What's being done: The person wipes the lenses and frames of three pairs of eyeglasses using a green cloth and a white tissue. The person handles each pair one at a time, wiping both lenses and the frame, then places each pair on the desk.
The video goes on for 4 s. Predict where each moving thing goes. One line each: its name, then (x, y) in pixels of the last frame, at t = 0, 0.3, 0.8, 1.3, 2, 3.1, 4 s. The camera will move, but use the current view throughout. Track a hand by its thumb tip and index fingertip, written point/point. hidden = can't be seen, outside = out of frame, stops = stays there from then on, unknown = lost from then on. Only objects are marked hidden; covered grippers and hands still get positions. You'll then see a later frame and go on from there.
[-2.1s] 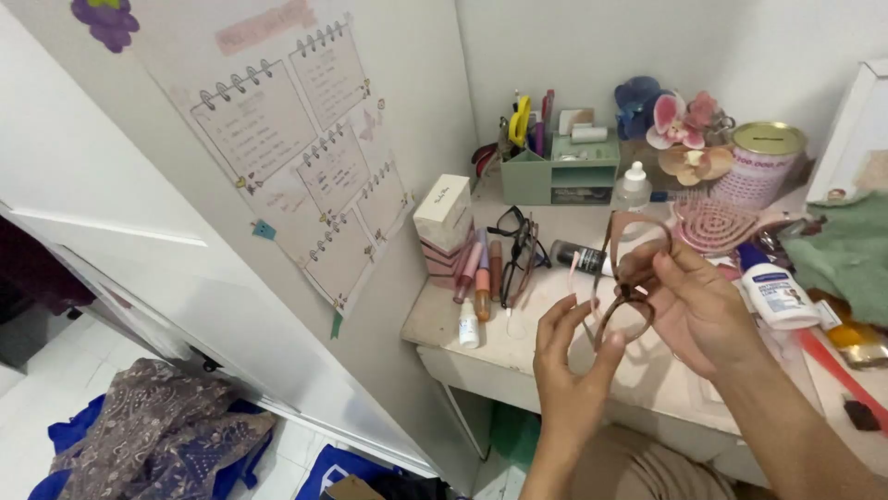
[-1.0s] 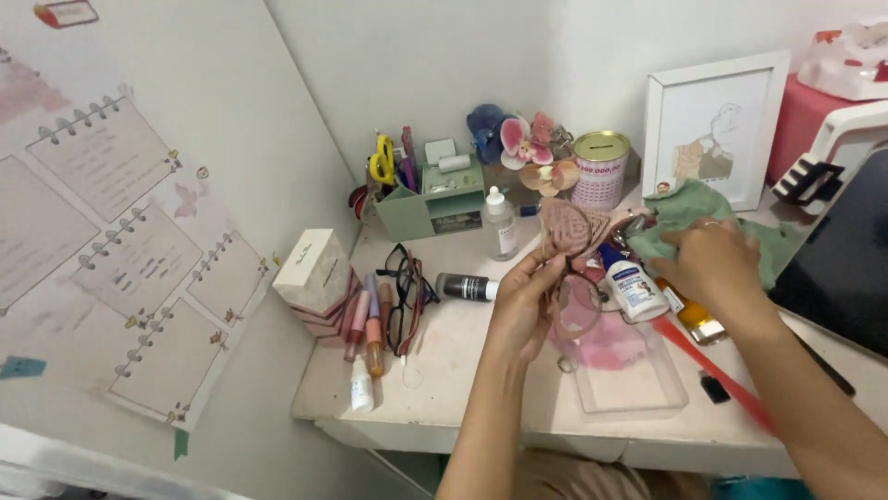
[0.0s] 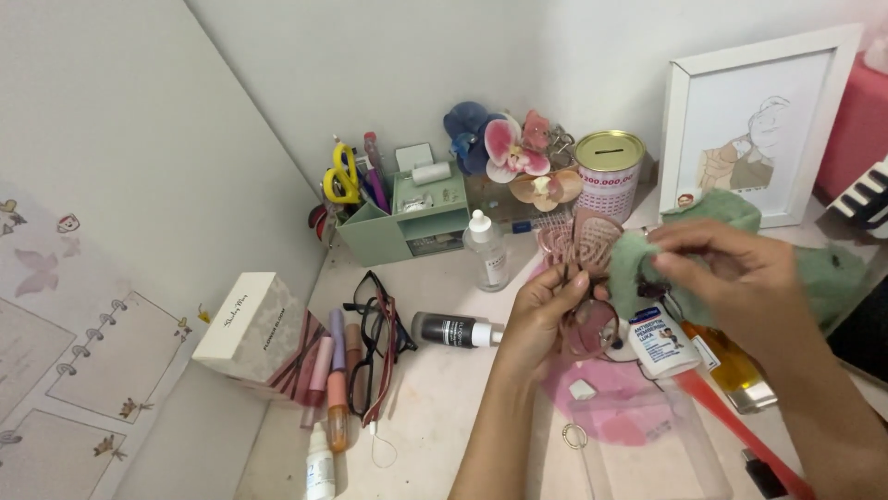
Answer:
green cloth: (728, 257) (743, 268) (737, 271) (745, 271) (762, 275) (765, 274) (758, 281)
left hand: (588, 278)/(599, 269) (605, 290)/(606, 292) (593, 285)/(599, 282) (587, 281)/(589, 288) (606, 297)/(611, 303) (607, 299)/(618, 301) (576, 276)/(585, 291)
right hand: (663, 272)/(654, 256) (635, 250)/(639, 252) (602, 276)/(616, 246) (608, 277)/(602, 274) (651, 248)/(645, 236) (647, 250)/(638, 243) (601, 288)/(594, 283)

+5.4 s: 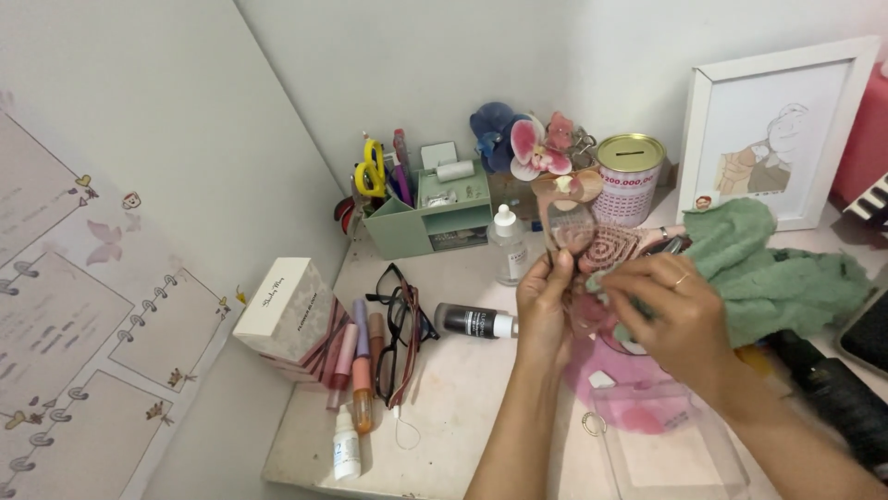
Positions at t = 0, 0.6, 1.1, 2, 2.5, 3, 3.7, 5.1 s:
pink-brown framed eyeglasses: (576, 258) (574, 259) (588, 259) (587, 259) (554, 263) (600, 275) (595, 267) (624, 267)
left hand: (567, 254)/(576, 256) (567, 254)/(575, 240) (587, 258)/(590, 264) (586, 260)/(591, 257) (537, 253)/(548, 244) (585, 258)/(586, 236) (589, 260)/(588, 268) (612, 268)/(614, 280)
right hand: (610, 282)/(602, 284) (610, 283)/(601, 282) (602, 288)/(597, 291) (601, 290)/(597, 292) (600, 324)/(598, 323) (628, 297)/(613, 280) (621, 294)/(608, 281) (610, 299)/(602, 281)

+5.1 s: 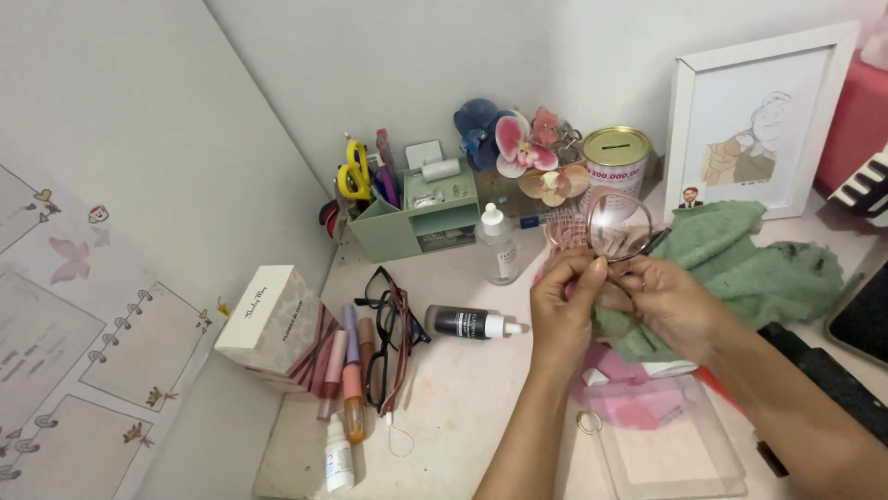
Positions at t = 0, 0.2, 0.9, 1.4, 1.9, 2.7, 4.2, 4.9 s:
pink-brown framed eyeglasses: (615, 261) (612, 262) (626, 269) (639, 278) (642, 277) (642, 277) (627, 277) (623, 275)
green cloth: (728, 271) (729, 269) (702, 279) (704, 279) (706, 272) (695, 281) (735, 271) (729, 273)
left hand: (603, 263)/(606, 275) (599, 262)/(599, 273) (613, 270)/(607, 277) (624, 277)/(615, 288) stops
right hand: (602, 294)/(593, 275) (615, 283)/(624, 272) (673, 236)/(687, 225) (659, 255)/(653, 212) (655, 247)/(639, 241) (692, 225)/(692, 212) (658, 234)/(654, 231) (656, 231)/(655, 222)

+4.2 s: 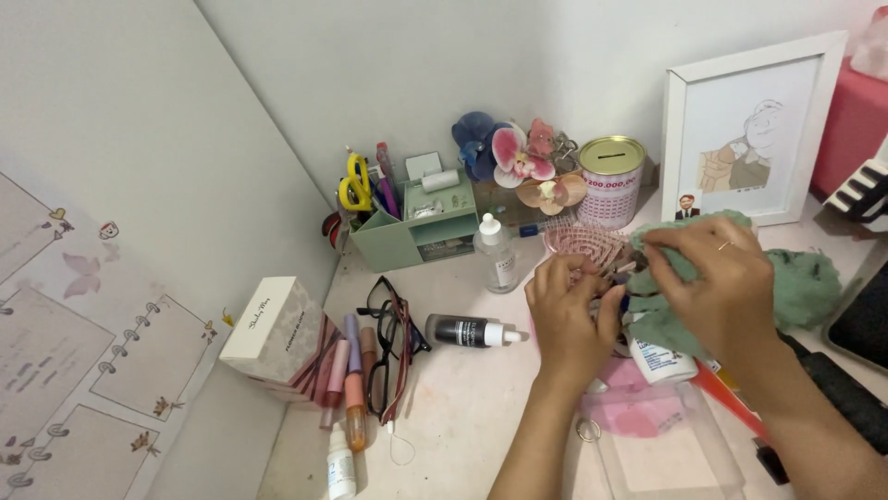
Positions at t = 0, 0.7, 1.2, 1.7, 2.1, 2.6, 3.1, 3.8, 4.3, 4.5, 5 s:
pink-brown framed eyeglasses: (623, 285) (619, 283) (631, 282) (631, 284) (633, 286) (641, 290) (601, 275) (564, 261) (564, 262) (545, 257) (507, 254)
green cloth: (728, 278) (723, 279) (691, 291) (692, 298) (687, 284) (731, 275) stops
left hand: (617, 285)/(605, 295) (615, 285)/(600, 294) (613, 283)/(608, 287) (609, 282)/(604, 287) (609, 283)/(603, 291) (624, 289)/(618, 300) (582, 272)/(589, 294) (546, 261)/(555, 286) (547, 260)/(558, 284) (533, 260)/(546, 273) (493, 258)/(503, 252)
right hand: (652, 242)/(648, 239) (651, 239)/(649, 231) (674, 238)/(666, 221) (676, 247)/(656, 223) (682, 238)/(675, 210) (628, 262)/(625, 254) (623, 264)/(625, 255) (620, 272)/(621, 257) (629, 260)/(633, 258) (629, 264)/(630, 244) (622, 277)/(616, 251)

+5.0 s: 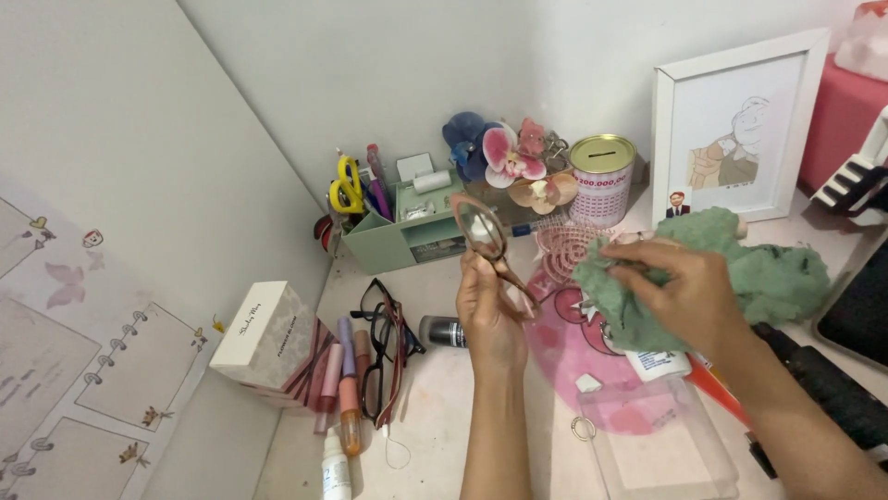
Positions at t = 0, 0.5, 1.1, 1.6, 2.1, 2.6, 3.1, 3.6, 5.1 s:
pink-brown framed eyeglasses: (497, 256) (519, 261) (520, 261) (529, 263) (519, 260) (511, 259) (511, 259) (597, 273) (691, 195)
green cloth: (715, 275) (722, 277) (731, 277) (713, 281) (717, 283) (717, 283) (722, 285) (686, 284) (683, 288)
left hand: (483, 260)/(493, 253) (513, 266)/(532, 290) (506, 265)/(524, 284) (515, 257)/(530, 283) (506, 259)/(521, 283) (498, 260)/(524, 272) (500, 261)/(526, 268) (575, 275)/(578, 284) (664, 201)/(651, 218)
right hand: (612, 276)/(606, 251) (614, 275)/(595, 268) (644, 257)/(618, 250) (573, 309)/(571, 321) (595, 285)/(582, 286) (600, 287)/(588, 261) (659, 248)/(628, 235) (660, 247)/(660, 213) outside

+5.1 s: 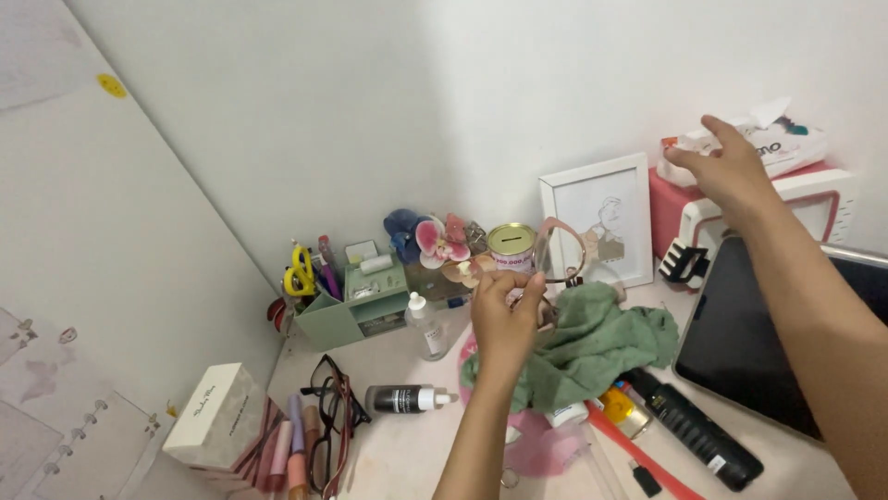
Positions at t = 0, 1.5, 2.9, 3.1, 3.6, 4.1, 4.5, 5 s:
pink-brown framed eyeglasses: (558, 271) hidden (500, 289) (500, 303) (512, 355) (509, 344) (507, 339) (524, 330)
white tissue: (767, 112) (526, 305) (524, 325) (538, 326) (525, 301) (512, 293) (504, 294) (561, 308)
left hand: (540, 276)/(536, 288) (471, 299)/(471, 283) (494, 340)/(500, 325) (497, 332)/(497, 335) (506, 337)/(504, 344) (505, 334)/(498, 342) (504, 331)/(497, 342) (509, 335)/(505, 346)
right hand: (670, 150)/(704, 119) (578, 269)/(557, 250) (526, 318)/(515, 300) (540, 304)/(531, 305) (568, 276)/(557, 276) (524, 298)/(510, 283) (518, 303)/(508, 287) (546, 311)/(543, 287)

